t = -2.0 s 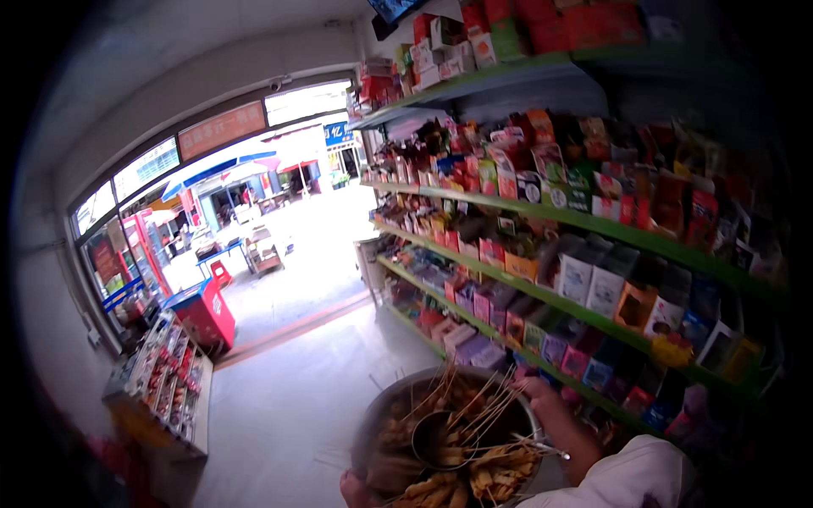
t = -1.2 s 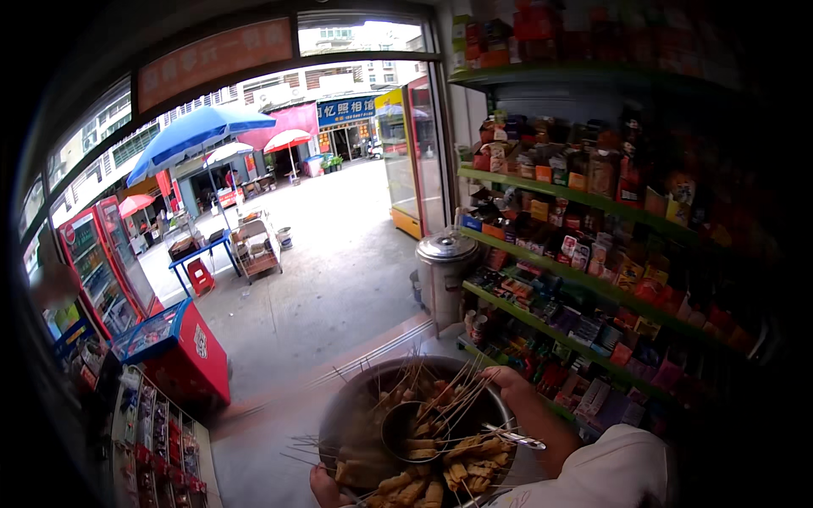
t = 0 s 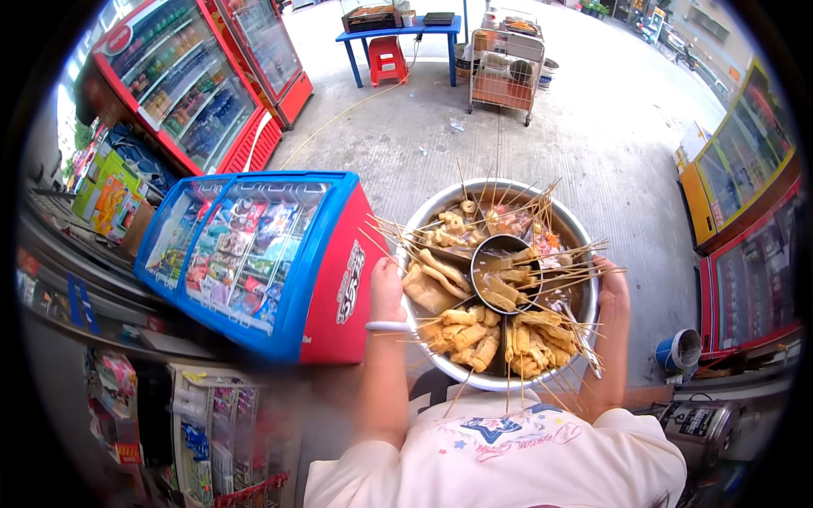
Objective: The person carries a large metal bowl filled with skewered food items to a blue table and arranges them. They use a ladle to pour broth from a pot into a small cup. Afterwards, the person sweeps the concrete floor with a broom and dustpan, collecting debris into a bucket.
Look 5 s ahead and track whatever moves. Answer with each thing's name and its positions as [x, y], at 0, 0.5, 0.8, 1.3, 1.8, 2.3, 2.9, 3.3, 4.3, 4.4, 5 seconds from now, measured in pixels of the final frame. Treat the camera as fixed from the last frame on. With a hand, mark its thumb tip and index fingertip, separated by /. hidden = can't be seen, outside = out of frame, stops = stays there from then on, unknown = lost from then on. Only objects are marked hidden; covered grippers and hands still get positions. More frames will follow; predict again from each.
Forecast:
large divided metal pot of skewers: [499, 282] [451, 105] [435, 57] [435, 24] [429, 14] [436, 10] stops
metal ladle: [582, 340] [495, 105] [468, 52] [455, 17] [441, 10] [439, 11] [435, 9] [435, 9] [436, 11] [434, 11] [424, 13]
bunch of flat pale tofu skewers: [434, 282] [413, 87] [407, 41] [414, 13] [412, 2] outside outside outside [424, 2] [424, 2] [431, 3]
bunch of folded yellow tofu-skin skewers: [540, 343] [470, 101] [447, 49] [441, 15] [429, 7] [432, 6] [428, 5] [428, 5] [429, 10] stops
bunch of golden tofu roll skewers: [462, 337] [434, 128] [420, 71] [423, 32] [415, 18] [421, 13] stops
left hand: [394, 259]/[402, 262] [393, 108]/[396, 107] [392, 59]/[395, 60] [400, 29]/[403, 30] [404, 12]/[407, 13] [415, 6]/[417, 10] [413, 6]/[411, 8] [405, 1]/[406, 1] [423, 19]/[423, 20] [420, 19]/[420, 20] [414, 19]/[414, 20]
right hand: [593, 259]/[591, 257] [511, 95]/[508, 95] [486, 56]/[484, 56] [471, 21]/[469, 21] [461, 17]/[460, 18] [457, 17]/[456, 18] [453, 16]/[455, 19] [437, 57]/[437, 62] [452, 16]/[452, 17] [448, 17]/[448, 18] [433, 17]/[432, 19]

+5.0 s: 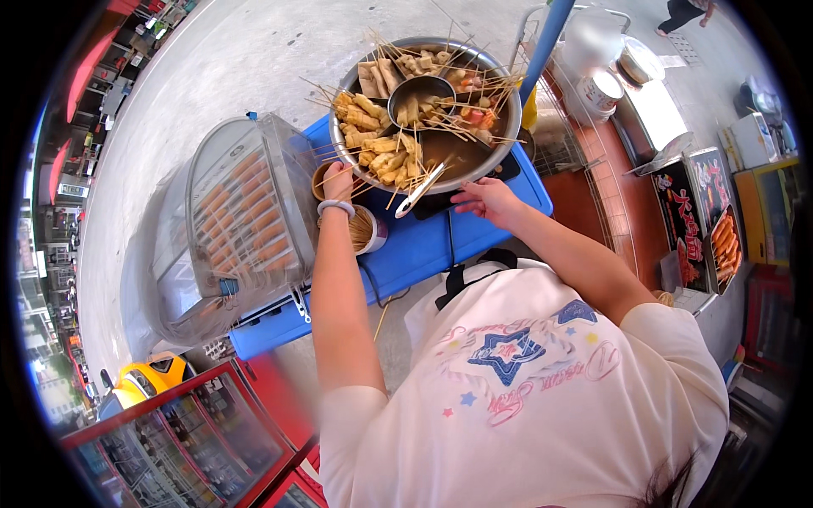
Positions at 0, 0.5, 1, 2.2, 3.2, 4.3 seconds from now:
metal ladle: [424, 185] [416, 182] [445, 176] [458, 164] [539, 93] [518, 42]
left hand: [349, 162]/[353, 166] [336, 199]/[322, 193] [432, 195]/[428, 183] [394, 189]/[376, 165] [397, 137]/[382, 145] [430, 144]/[431, 115]
right hand: [463, 184]/[460, 191] [419, 224]/[403, 206] [438, 223]/[433, 213] [492, 212]/[476, 204] [566, 175]/[558, 164] [552, 106]/[547, 95]

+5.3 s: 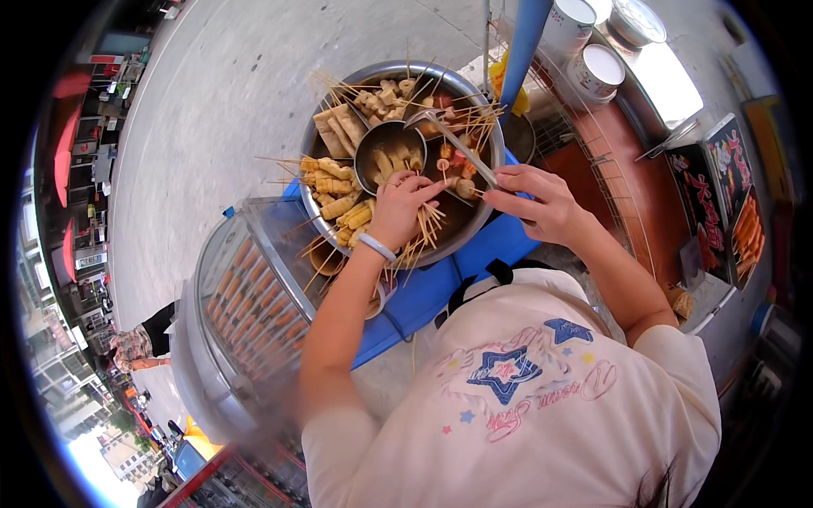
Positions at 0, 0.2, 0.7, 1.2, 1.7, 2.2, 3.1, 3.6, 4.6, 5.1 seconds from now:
metal ladle: [455, 142] [466, 150] [505, 193] [546, 129] [498, 87] [409, 78] [387, 81] [394, 90] [365, 97] [349, 98]
left hand: [436, 204]/[445, 184] [427, 213]/[444, 186] [423, 190]/[418, 184] [479, 141]/[472, 137] [431, 103]/[417, 96] [350, 65]/[336, 69] [308, 101]/[308, 102] [313, 119]/[313, 120] [313, 125]/[310, 132] [304, 125]/[302, 129]
right hand: [511, 204]/[496, 195] [519, 218]/[505, 211] [543, 255]/[537, 251] [591, 232]/[587, 230] [568, 189]/[564, 180] [468, 98]/[455, 94] [423, 73]/[416, 73] [429, 71]/[425, 72] [406, 61]/[399, 63] [382, 65]/[375, 67]

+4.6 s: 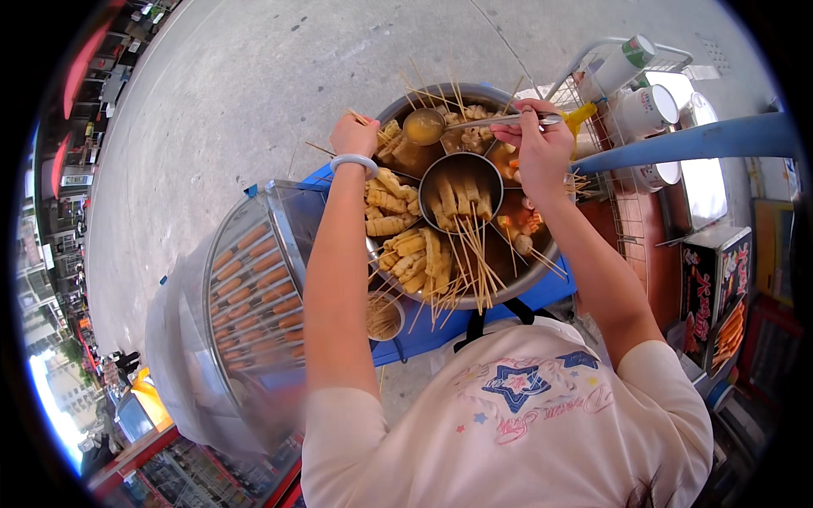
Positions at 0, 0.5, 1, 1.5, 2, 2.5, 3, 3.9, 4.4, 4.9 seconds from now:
metal ladle: [467, 124] [455, 121] [432, 123] [434, 149] [435, 149] [450, 164] [485, 179] [512, 229] [447, 258] [464, 274]
left hand: [374, 121]/[367, 127] [370, 120]/[365, 123] [376, 119]/[372, 122] [345, 115]/[323, 107] [353, 238]/[323, 221] [399, 268]/[367, 242] [434, 316]/[392, 245] [401, 313]/[368, 251] [392, 306]/[359, 254] [379, 280]/[371, 272]
right hand: [527, 108]/[518, 105] [507, 103]/[497, 100] [475, 129]/[464, 125] [475, 138]/[468, 136] [482, 137]/[473, 134] [505, 180]/[496, 177] [539, 210]/[532, 207] [551, 249]/[548, 249] [481, 242]/[472, 243] [494, 278]/[484, 281]

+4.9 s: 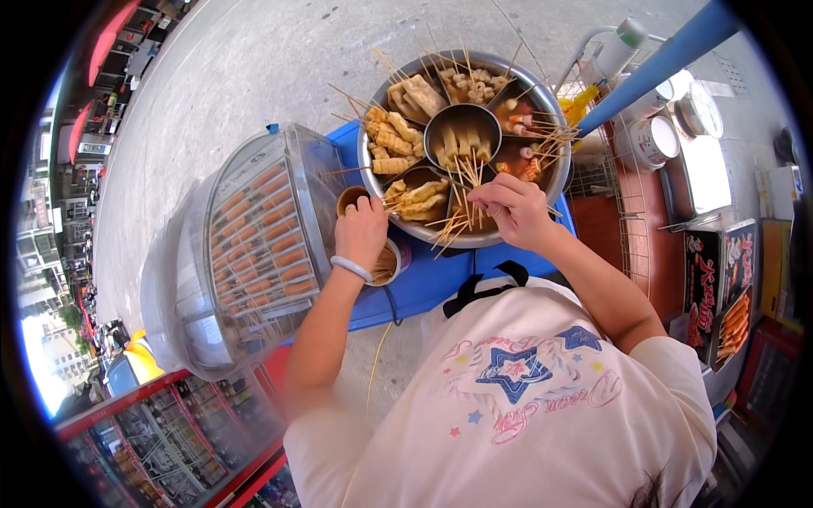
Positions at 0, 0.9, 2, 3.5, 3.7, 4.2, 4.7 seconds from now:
metal ladle: [457, 190] [450, 170] [431, 204] [444, 170] [444, 183] [439, 163] [445, 164]
bunch of folded yellow tofu-skin skewers: [418, 199] [415, 203] [408, 201] [406, 205] [403, 209] [394, 204] [401, 177]
left hand: [379, 219]/[372, 209] [390, 225]/[388, 199] [385, 211]/[384, 210] [397, 218]/[395, 215] [397, 217]/[395, 214] [387, 215]/[388, 214] [359, 172]/[352, 185]
right hand: [486, 198]/[476, 197] [482, 142]/[478, 142] [481, 255]/[468, 242] [500, 155]/[493, 152] [500, 163]/[494, 162] [487, 120]/[477, 125] [484, 126]/[478, 130]

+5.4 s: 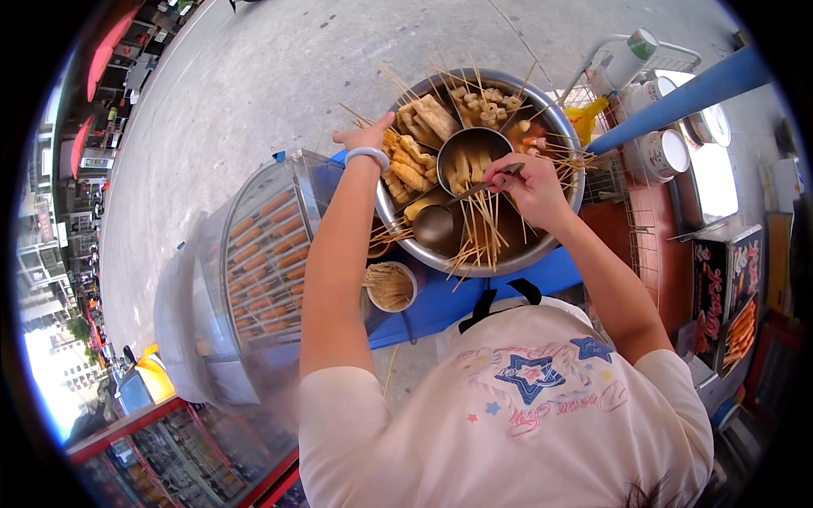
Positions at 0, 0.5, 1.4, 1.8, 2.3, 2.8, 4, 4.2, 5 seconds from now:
metal ladle: [460, 199] [458, 199] [459, 204] [455, 205] [458, 207] [458, 208] [499, 153] [504, 150] [464, 156]
left hand: [390, 118]/[338, 139] [367, 142]/[363, 140] [337, 109]/[336, 101] [362, 124]/[357, 116] [395, 120]/[366, 120] [384, 144]/[370, 147] [387, 160]/[369, 130] [383, 153]/[368, 129] [382, 148]/[375, 129]
right hand: [497, 175]/[489, 175] [495, 180]/[486, 178] [493, 189]/[482, 187] [492, 191]/[481, 188] [494, 198]/[484, 196] [494, 198]/[481, 197] [538, 127]/[538, 131] [535, 129]/[537, 131] [520, 137]/[513, 137]

